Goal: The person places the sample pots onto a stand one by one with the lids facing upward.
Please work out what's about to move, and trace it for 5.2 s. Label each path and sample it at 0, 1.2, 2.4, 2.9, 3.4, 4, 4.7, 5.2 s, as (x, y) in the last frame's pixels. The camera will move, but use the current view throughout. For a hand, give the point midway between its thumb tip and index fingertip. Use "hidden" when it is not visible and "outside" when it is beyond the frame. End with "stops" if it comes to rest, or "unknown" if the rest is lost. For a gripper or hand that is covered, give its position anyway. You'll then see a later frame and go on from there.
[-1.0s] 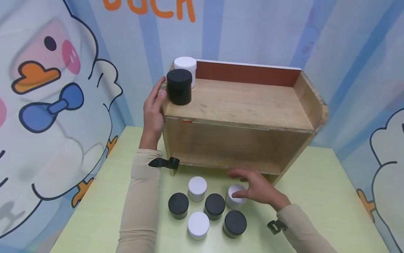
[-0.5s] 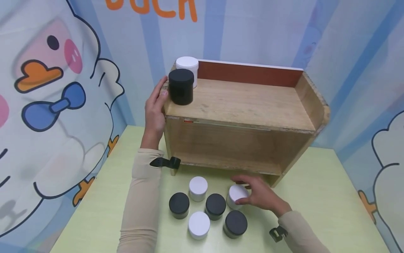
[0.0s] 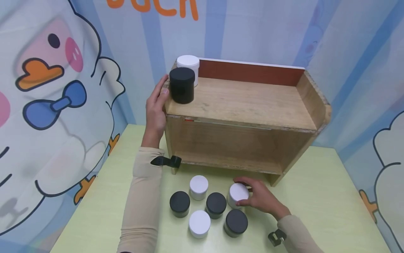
white sample pot: (238, 195) (238, 195) (238, 190) (236, 186) (235, 182) (233, 176) (234, 163) (233, 156)
right hand: (232, 188) (232, 187) (232, 182) (231, 178) (229, 174) (228, 169) (229, 156) (229, 149)

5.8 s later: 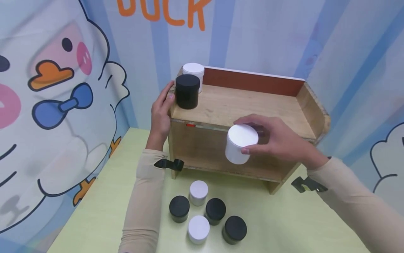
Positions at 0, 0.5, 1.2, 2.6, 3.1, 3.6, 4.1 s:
white sample pot: (241, 143) (238, 119) (227, 96) (222, 81) (218, 81) stops
right hand: (234, 137) (232, 114) (222, 91) (219, 76) (215, 76) (215, 77) (222, 72)

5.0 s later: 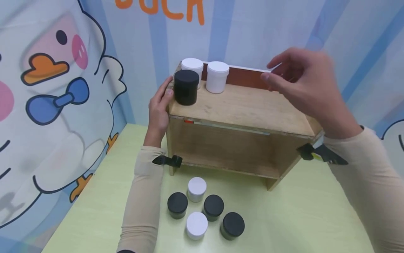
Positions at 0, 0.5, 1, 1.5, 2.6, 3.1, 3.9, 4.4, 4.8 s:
black sample pot: (232, 226) (232, 226) (232, 226) (232, 226) (232, 225) (232, 225) (233, 225) (236, 223) (237, 220)
right hand: (259, 80) (249, 141) (237, 176) (231, 195) (227, 215) (227, 214) (227, 214) (230, 212) (231, 208)

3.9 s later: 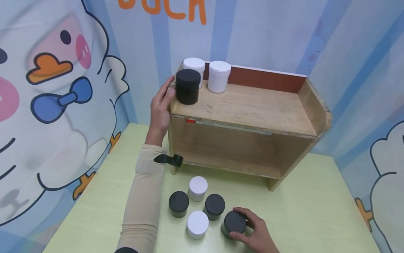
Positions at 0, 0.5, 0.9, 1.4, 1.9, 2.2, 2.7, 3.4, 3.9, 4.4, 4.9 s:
black sample pot: (234, 224) (237, 222) (238, 219) (237, 217) (236, 211) (236, 206) (242, 196) (242, 186) (241, 176) (240, 158) (238, 148)
right hand: (228, 213) (231, 211) (232, 207) (232, 205) (230, 200) (231, 196) (236, 187) (237, 177) (236, 167) (235, 150) (234, 139)

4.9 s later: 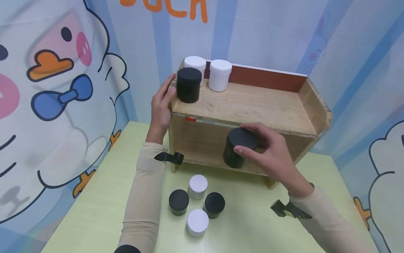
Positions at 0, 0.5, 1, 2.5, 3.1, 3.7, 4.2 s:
black sample pot: (240, 147) (236, 130) (234, 108) (216, 87) stops
right hand: (235, 137) (231, 120) (229, 99) (214, 79) (213, 80) (219, 78) (235, 76)

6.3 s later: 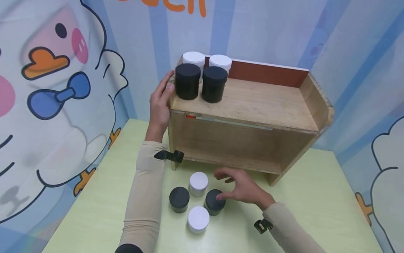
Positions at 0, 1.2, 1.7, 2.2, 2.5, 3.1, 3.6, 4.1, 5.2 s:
black sample pot: (215, 202) (216, 201) (215, 201) (216, 201) (216, 200) (218, 195) (220, 192) (221, 191) (229, 184)
right hand: (213, 182) (210, 195) (210, 195) (211, 194) (211, 193) (212, 189) (214, 185) (214, 184) (219, 176)

